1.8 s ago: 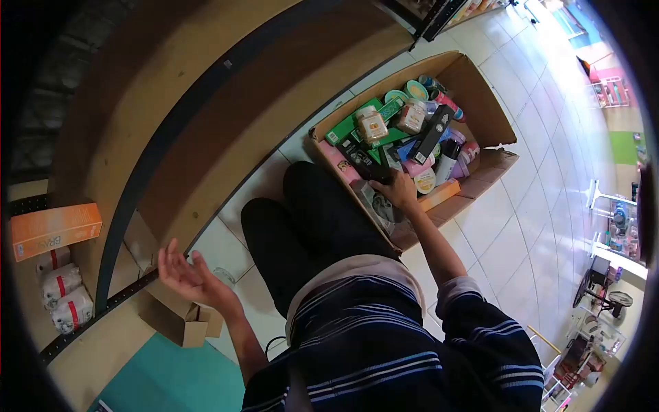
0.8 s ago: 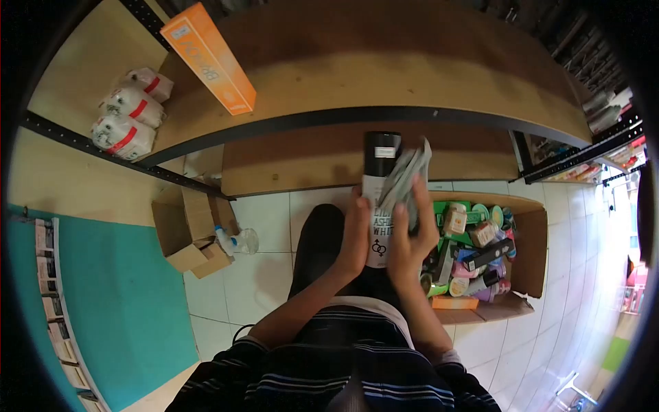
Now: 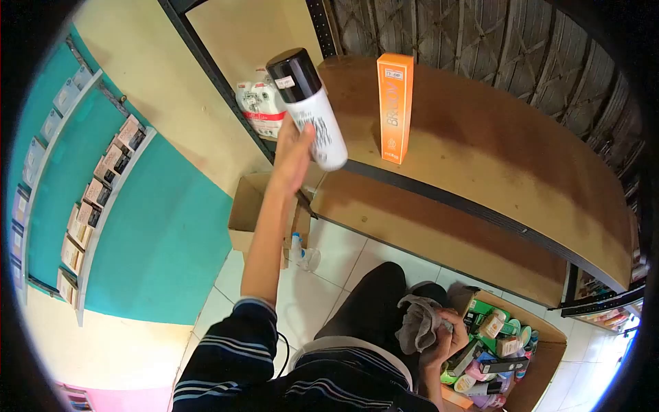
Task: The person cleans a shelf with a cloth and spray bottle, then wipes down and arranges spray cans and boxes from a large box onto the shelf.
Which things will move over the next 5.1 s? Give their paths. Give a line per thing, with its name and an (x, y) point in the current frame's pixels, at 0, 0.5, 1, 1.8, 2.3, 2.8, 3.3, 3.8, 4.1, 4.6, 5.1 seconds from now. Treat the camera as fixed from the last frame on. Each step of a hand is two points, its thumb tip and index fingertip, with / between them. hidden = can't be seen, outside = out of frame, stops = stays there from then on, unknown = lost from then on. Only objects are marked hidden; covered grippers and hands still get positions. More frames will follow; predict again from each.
white spray can with black cap: (310, 111) (323, 101) (318, 103) (307, 102) (314, 103) stops
white spray can with black cap: (483, 388) (483, 388) (483, 388) (483, 388) (482, 373) (479, 352) (474, 323) (445, 251) (446, 270) stops
gray cleaning cloth: (419, 322) (423, 321) (427, 320) (455, 370) (481, 388) (476, 396) (484, 356) (455, 289) (479, 264) (494, 252) (486, 256)
left hand: (315, 125)/(311, 104) (342, 124)/(320, 95) (341, 133)/(316, 104) (324, 124)/(305, 102) (357, 222)/(330, 201) (411, 272)/(405, 245) (471, 334)/(480, 316) (440, 253)/(452, 248) (432, 262)/(450, 250) (458, 303)/(456, 249) (450, 293)/(450, 250)
right hand: (442, 328)/(438, 315) (444, 327)/(440, 314) (446, 325)/(443, 313) (477, 354)/(473, 356) (490, 382)/(504, 384) (491, 384)/(509, 388) (488, 330)/(519, 304) (445, 295)/(467, 275) (455, 272)/(473, 248) (481, 258)/(497, 236) (489, 266)/(489, 248)

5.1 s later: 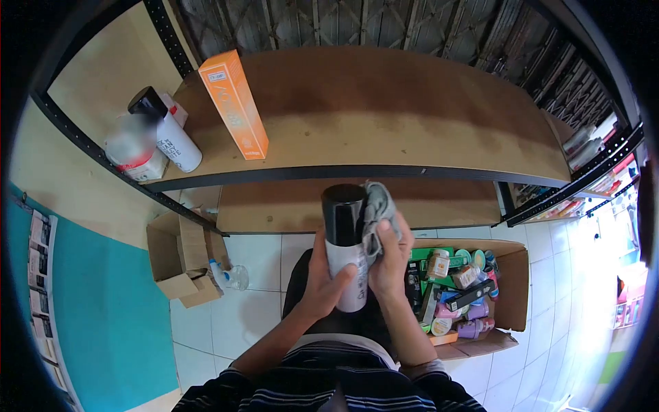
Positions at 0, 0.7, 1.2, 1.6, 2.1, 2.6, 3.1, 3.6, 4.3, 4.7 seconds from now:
white spray can with black cap: (346, 247) (294, 276) (253, 275) (253, 286) (257, 282) stops
gray cleaning cloth: (378, 216) (421, 183) (383, 184) (376, 190) (351, 218) (354, 230) (358, 244) (438, 242) (504, 226) (524, 222)
clear spray bottle with blue nozzle: (230, 276) (230, 276) (230, 276) (230, 276) (227, 273) (302, 234) (366, 218) (437, 215) (501, 209) (520, 207)
left hand: (355, 267)/(339, 224) (305, 286)/(296, 259) (269, 272)/(253, 267) (268, 284)/(254, 280) (222, 272)/(213, 275) (291, 242)/(280, 228) (308, 259)/(303, 241) (321, 254)/(318, 238) (324, 246)/(323, 235) (327, 242)/(325, 232)
right hand: (385, 225)/(380, 207) (424, 178)/(435, 179) (375, 187)/(390, 171) (374, 187)/(390, 173) (369, 216)/(359, 213) (288, 240)/(314, 210) (355, 214)/(363, 193) (438, 208)/(440, 198) (521, 197)/(525, 183) (543, 196)/(539, 190)

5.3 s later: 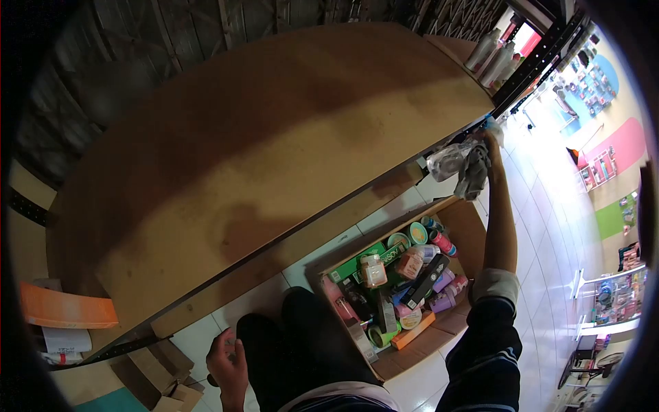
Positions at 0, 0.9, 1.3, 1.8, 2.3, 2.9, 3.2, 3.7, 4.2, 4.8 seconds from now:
gray cleaning cloth: (472, 172) (438, 228) (362, 312) (279, 351) (263, 365) (226, 391) (250, 380) (234, 387) (292, 379) (300, 377)
clear spray bottle with blue nozzle: (461, 152) (426, 203) (344, 277) (253, 318) (239, 333) (193, 359) (206, 372) (214, 385) (157, 374) (135, 380)
left hand: (238, 343)/(231, 332) (237, 367)/(229, 355) (241, 378)/(230, 367) (238, 392)/(227, 382) (242, 387)/(230, 376) (212, 365)/(164, 338) (219, 379)/(165, 346) (222, 394)/(195, 357) (153, 369)/(131, 357) (118, 372)/(108, 367)
right hand: (484, 130)/(473, 129) (436, 185)/(434, 162) (337, 283)/(333, 258) (242, 327)/(234, 296) (226, 340)/(220, 320) (188, 377)/(174, 352) (220, 366)/(209, 347) (210, 375)/(199, 361) (269, 364)/(264, 356) (276, 357)/(273, 351)

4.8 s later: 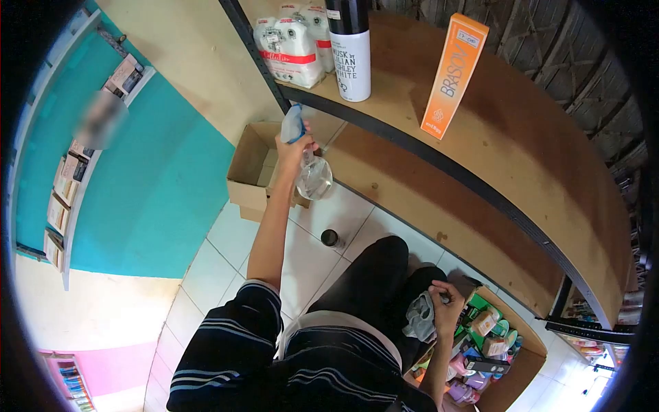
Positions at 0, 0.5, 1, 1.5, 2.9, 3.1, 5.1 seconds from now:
gray cleaning cloth: (420, 316) (431, 309) (554, 255) (529, 247) (317, 114) (316, 114) (561, 307)
clear spray bottle with blue nozzle: (306, 158) (318, 193) (316, 205) stops
left hand: (311, 136)/(307, 122) (329, 188)/(311, 169) (322, 205)/(304, 189) (295, 256)/(279, 239) (322, 263)/(284, 256) (322, 264)/(284, 256) (304, 261)/(291, 242)
right hand: (432, 289)/(434, 284) (461, 298)/(457, 289) (547, 248)/(553, 251) (494, 226)/(510, 222) (328, 147)/(325, 123) (320, 139)/(319, 116) (555, 308)/(562, 316)

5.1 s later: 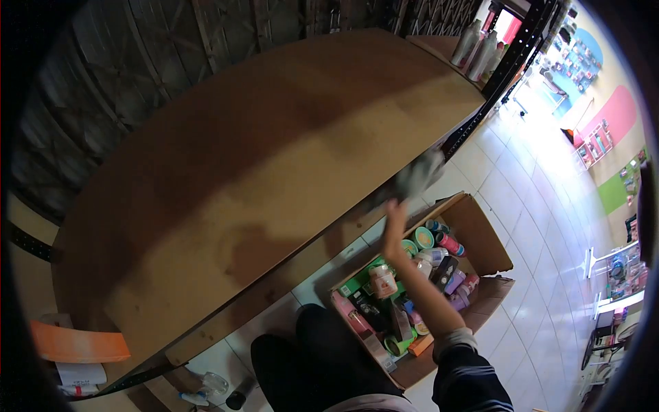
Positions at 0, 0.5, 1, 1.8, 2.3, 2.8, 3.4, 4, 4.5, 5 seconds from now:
white spray can with black cap: (241, 394) (241, 394) (237, 398) (228, 406) (207, 402) outside outside outside outside outside
gray cleaning cloth: (415, 175) (367, 214) (197, 318) (199, 334) outside (219, 402) outside outside outside outside
left hand: (260, 411)/outside (263, 403)/(243, 402) (250, 400)/(232, 401) outside/(221, 404) outside/(213, 385) outside outside outside outside/(235, 411) outside
right hand: (412, 184)/(427, 175) (316, 243)/(326, 214) (212, 336)/(196, 334) (227, 358)/(212, 337) outside outside/(220, 399) outside/(238, 402) outside/(229, 396) outside outside

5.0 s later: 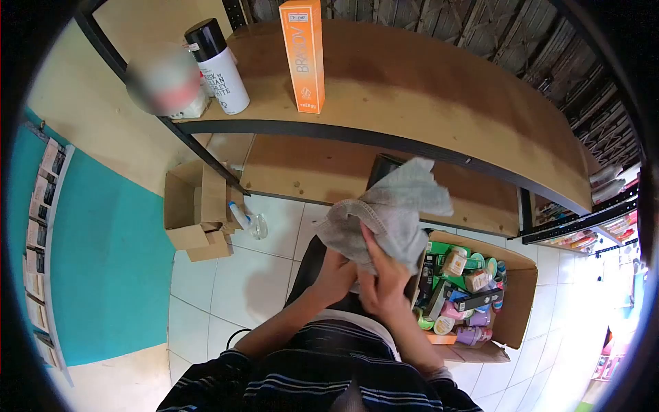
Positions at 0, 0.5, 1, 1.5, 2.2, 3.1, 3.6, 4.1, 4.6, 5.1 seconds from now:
white spray can with black cap: (377, 191) (373, 215) (348, 234) outside outside (240, 29) (235, 36) (235, 38) stops
gray cleaning cloth: (386, 214) (395, 194) (380, 264) (358, 285) (351, 290) (352, 288) (353, 288) (338, 264) (384, 243) (391, 248)
left hand: (365, 250)/(362, 221) (351, 244)/(363, 210) (311, 251)/(367, 241) (357, 256)/(376, 270) (341, 275)/(351, 285) (348, 258)/(360, 264) (349, 265)/(361, 270) (336, 248)/(348, 250) (224, 60)/(247, 50) (220, 24)/(246, 5)
right hand: (366, 260)/(365, 222) (401, 234)/(387, 227) (386, 199)/(360, 155) unknown

